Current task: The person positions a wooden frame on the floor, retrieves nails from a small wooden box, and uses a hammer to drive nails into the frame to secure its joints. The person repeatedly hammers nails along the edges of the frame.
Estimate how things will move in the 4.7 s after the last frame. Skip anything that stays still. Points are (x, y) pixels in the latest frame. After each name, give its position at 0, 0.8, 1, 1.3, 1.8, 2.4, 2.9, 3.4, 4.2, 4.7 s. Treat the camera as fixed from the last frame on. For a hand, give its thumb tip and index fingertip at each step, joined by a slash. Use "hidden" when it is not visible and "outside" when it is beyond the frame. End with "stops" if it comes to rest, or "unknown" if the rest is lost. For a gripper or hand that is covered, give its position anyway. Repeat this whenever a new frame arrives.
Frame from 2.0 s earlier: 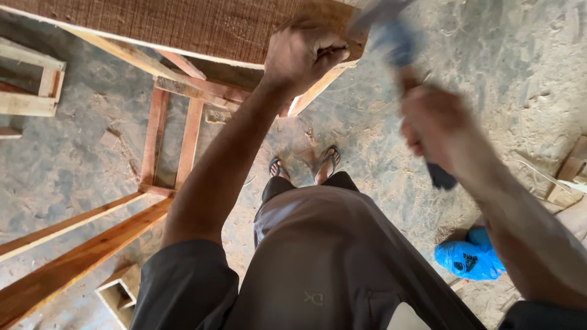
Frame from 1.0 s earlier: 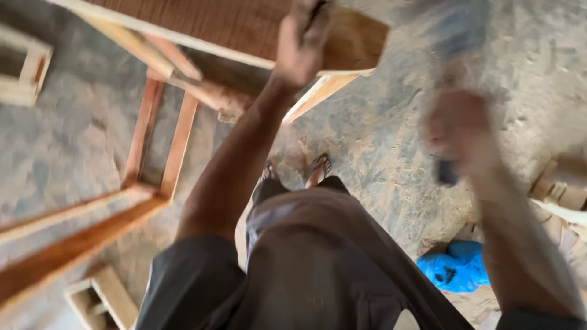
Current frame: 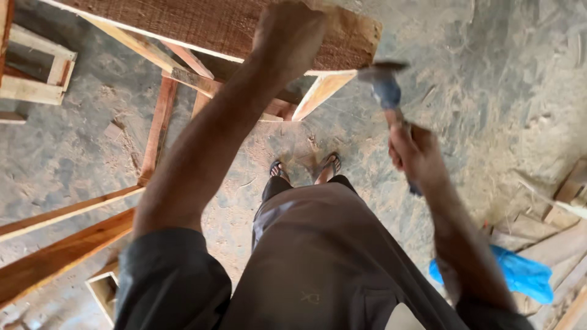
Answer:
hammer with blue-wrapped neck: (394, 115) (401, 154) (404, 153) (411, 151) (403, 93) (433, 85) (424, 81) (506, 147) (399, 109) (400, 123)
wooden slat: (233, 110) (233, 110) (233, 110) (233, 110) (233, 110) (233, 110) (233, 110) (233, 110) (233, 110) (286, 97)
left hand: (299, 37)/(302, 40) (330, 46)/(329, 41) (330, 45)/(329, 46) (336, 50)/(334, 50) (349, 52)/(342, 58) (310, 19)/(317, 17) (316, 8)/(326, 7) (312, 17)/(323, 12) (272, 141)/(230, 112) (308, 116)/(289, 95)
right hand: (398, 125)/(397, 149) (406, 160)/(396, 185) (409, 163)/(398, 186) (418, 161)/(404, 180) (414, 113)/(410, 134) (420, 106)/(418, 132) (422, 103)/(424, 126) (420, 127)/(412, 133) (403, 118)/(395, 144) (404, 130)/(386, 155)

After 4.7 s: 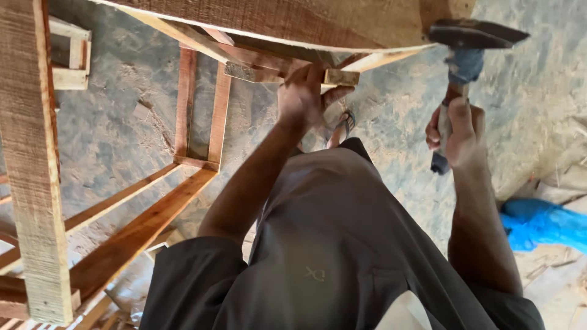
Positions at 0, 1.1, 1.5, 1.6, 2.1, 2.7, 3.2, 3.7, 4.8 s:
hammer with blue-wrapped neck: (458, 90) (395, 110) (463, 100) (569, 179) (573, 156) (392, 101) (404, 101) (420, 102) (520, 172)
wooden slat: (338, 78) (344, 60) (344, 76) (344, 77) (343, 80) (336, 86) (334, 85) (332, 84) (329, 80)
left hand: (350, 87)/(328, 66) (364, 73)/(341, 43) (363, 86)/(342, 63) (364, 86)/(342, 64) (369, 90)/(352, 55) (356, 96)/(346, 57) (352, 91)/(336, 66) (350, 91)/(335, 70) (340, 89)/(328, 63)
right hand: (463, 98)/(437, 125) (406, 126)/(399, 145) (446, 136)/(436, 154) (483, 155)/(480, 175) (482, 131)/(470, 136) (400, 114)/(396, 137) (418, 123)/(409, 137) (435, 125)/(418, 144) (460, 136)/(430, 158)

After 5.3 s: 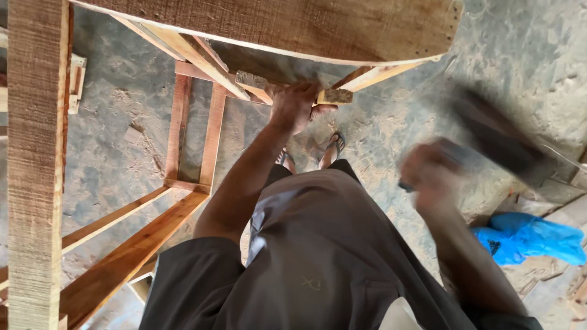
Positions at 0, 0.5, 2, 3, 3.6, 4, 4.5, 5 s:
hammer with blue-wrapped neck: (463, 156) (381, 124) (397, 170) (367, 157) (359, 119) (352, 121) (357, 121) (360, 117)
wooden slat: (334, 96) (331, 96) (337, 74) (333, 72) (344, 63) (318, 72) stops
left hand: (339, 106)/(325, 90) (339, 104)/(326, 84) (354, 78)/(338, 55) (350, 76)/(328, 55) (366, 65)/(333, 32) (307, 107)/(304, 105) (286, 157)/(291, 153) (284, 150)/(286, 148)
right hand: (432, 148)/(409, 166) (397, 139)/(395, 158) (396, 176)/(385, 188) (371, 164)/(363, 180) (362, 113)/(348, 135) (360, 125)/(342, 146) (359, 126)/(344, 130) (366, 117)/(351, 138)

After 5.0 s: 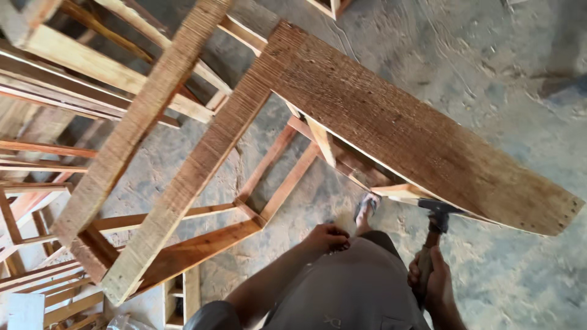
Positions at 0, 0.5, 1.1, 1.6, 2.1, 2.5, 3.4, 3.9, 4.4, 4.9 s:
hammer with blue-wrapped neck: (432, 240) (432, 234) (433, 234) (400, 278) (407, 308) (414, 292) (450, 230) (487, 205) (422, 194) (424, 191)
wooden slat: (365, 179) (365, 179) (365, 179) (365, 179) (365, 179) (365, 179) (383, 161) (382, 169) (381, 171) (377, 173)
left hand: (352, 235)/(354, 233) (326, 263)/(328, 259) (315, 276)/(314, 272) (300, 266)/(299, 264) (302, 263)/(301, 262) (351, 223)/(338, 196) (401, 167)/(381, 146) (395, 176)/(376, 156) (394, 180)/(375, 158) (392, 181)/(376, 161)
right hand: (438, 243)/(416, 254) (440, 229)/(417, 245) (441, 231)/(415, 241) (406, 275)/(386, 283) (413, 301)/(391, 307) (417, 289)/(401, 300) (447, 245)/(433, 254) (449, 204)/(428, 217) (422, 204)/(419, 226) (429, 201)/(423, 224)

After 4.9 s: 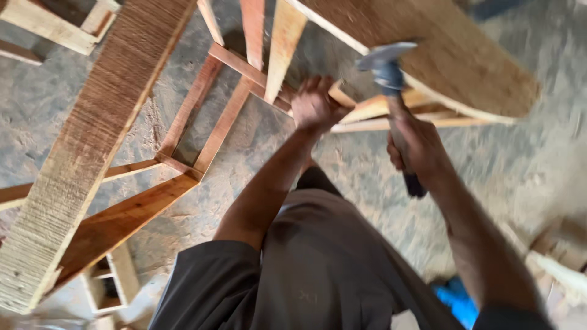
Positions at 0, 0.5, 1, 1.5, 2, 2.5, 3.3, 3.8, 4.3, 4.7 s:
hammer with blue-wrapped neck: (396, 105) (421, 106) (436, 136) (439, 171) (387, 114) (369, 145) (381, 127) (373, 172) (358, 165) (350, 155)
wooden slat: (338, 95) (337, 97) (353, 77) (355, 78) (353, 70) (349, 77) (351, 76) (327, 96) (328, 97) (336, 87)
left hand: (350, 104)/(333, 83) (349, 105)/(333, 82) (367, 84)/(349, 60) (367, 85)/(351, 63) (356, 69)/(348, 51) (364, 76)/(346, 49) (354, 71)/(351, 52) (356, 103)/(340, 70) (353, 105)/(336, 68) (364, 99)/(348, 76)
right hand: (404, 114)/(393, 139) (410, 113)/(397, 140) (439, 147)/(419, 167) (415, 142)/(413, 149) (385, 136)/(405, 144) (375, 135)/(396, 139) (384, 128)/(403, 134) (375, 177)/(378, 183) (359, 174)/(341, 180) (353, 167)/(324, 163)

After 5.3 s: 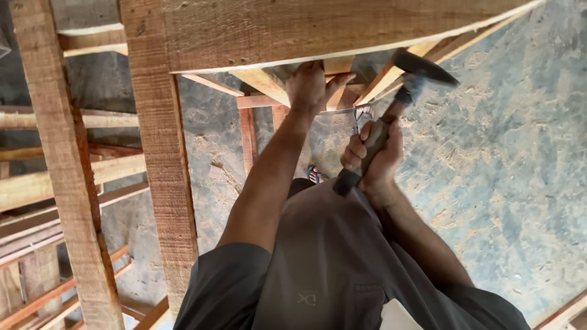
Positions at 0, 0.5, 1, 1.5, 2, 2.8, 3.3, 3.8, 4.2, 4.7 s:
hammer with blue-wrapped neck: (391, 115) (379, 105) (379, 101) (416, 105) (417, 98) (419, 154) (447, 215) (442, 174) (407, 107) (386, 101)
wooden slat: (338, 75) (336, 75) (334, 76) (335, 72) (340, 69) (332, 74) (323, 83) (323, 83) (323, 83) (332, 67)
left hand: (363, 70)/(329, 54) (362, 67)/(329, 56) (359, 68)/(331, 54) (366, 70)/(333, 46) (366, 65)/(341, 50) (368, 71)/(330, 43) (300, 172)/(305, 170) (310, 171)/(312, 166) (354, 77)/(317, 48) (354, 62)/(331, 52)
right hand: (387, 117)/(361, 137) (387, 109)/(363, 132) (387, 106)/(368, 134) (421, 121)/(456, 111) (420, 101)/(457, 81) (418, 161)/(435, 173) (432, 201)/(435, 224) (442, 164)/(433, 185) (423, 106)/(397, 136) (401, 97)/(372, 128)

